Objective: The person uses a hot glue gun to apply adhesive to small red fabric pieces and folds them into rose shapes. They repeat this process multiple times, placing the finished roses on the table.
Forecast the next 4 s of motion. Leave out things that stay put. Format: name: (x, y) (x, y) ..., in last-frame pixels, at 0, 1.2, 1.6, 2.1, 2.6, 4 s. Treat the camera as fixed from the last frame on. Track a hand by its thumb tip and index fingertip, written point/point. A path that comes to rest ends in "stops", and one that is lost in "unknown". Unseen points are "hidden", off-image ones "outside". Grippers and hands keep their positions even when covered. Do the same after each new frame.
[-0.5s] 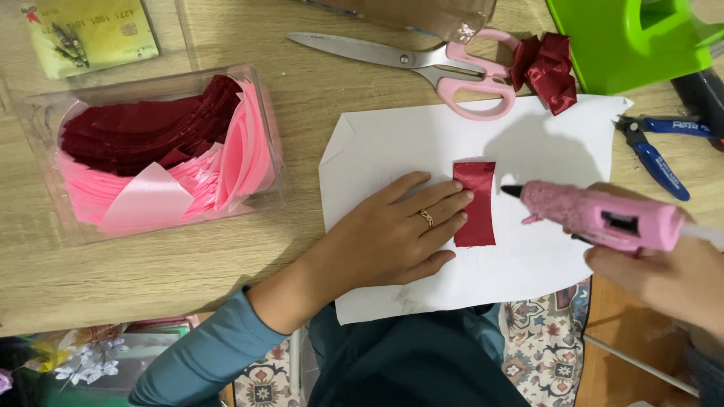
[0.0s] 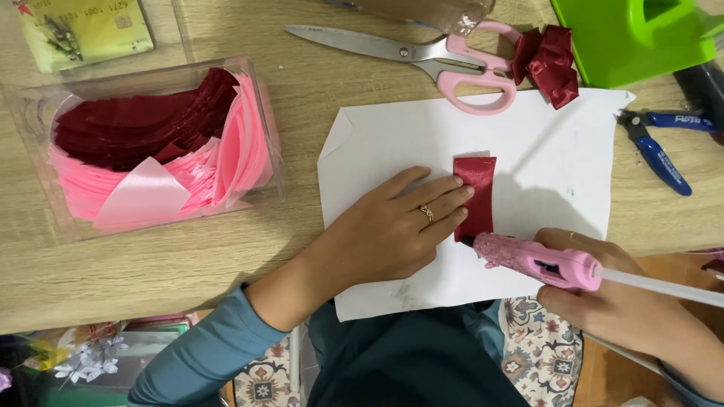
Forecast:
pink hot glue gun: (545, 262) (572, 262) (570, 263) (640, 165) (584, 149) (603, 171)
red satin fabric piece: (475, 199) (475, 199) (475, 199) (475, 199) (475, 199) (479, 260)
left hand: (440, 225)/(462, 212) (437, 225)/(464, 210) (437, 228)/(463, 210) (431, 231)/(458, 217) (436, 239)/(444, 228) (465, 246)/(444, 216)
right hand: (546, 296)/(544, 285) (565, 295)/(562, 283) (563, 295)/(560, 286) (612, 212)/(606, 208) (601, 182)/(604, 166) (487, 226)/(489, 226)

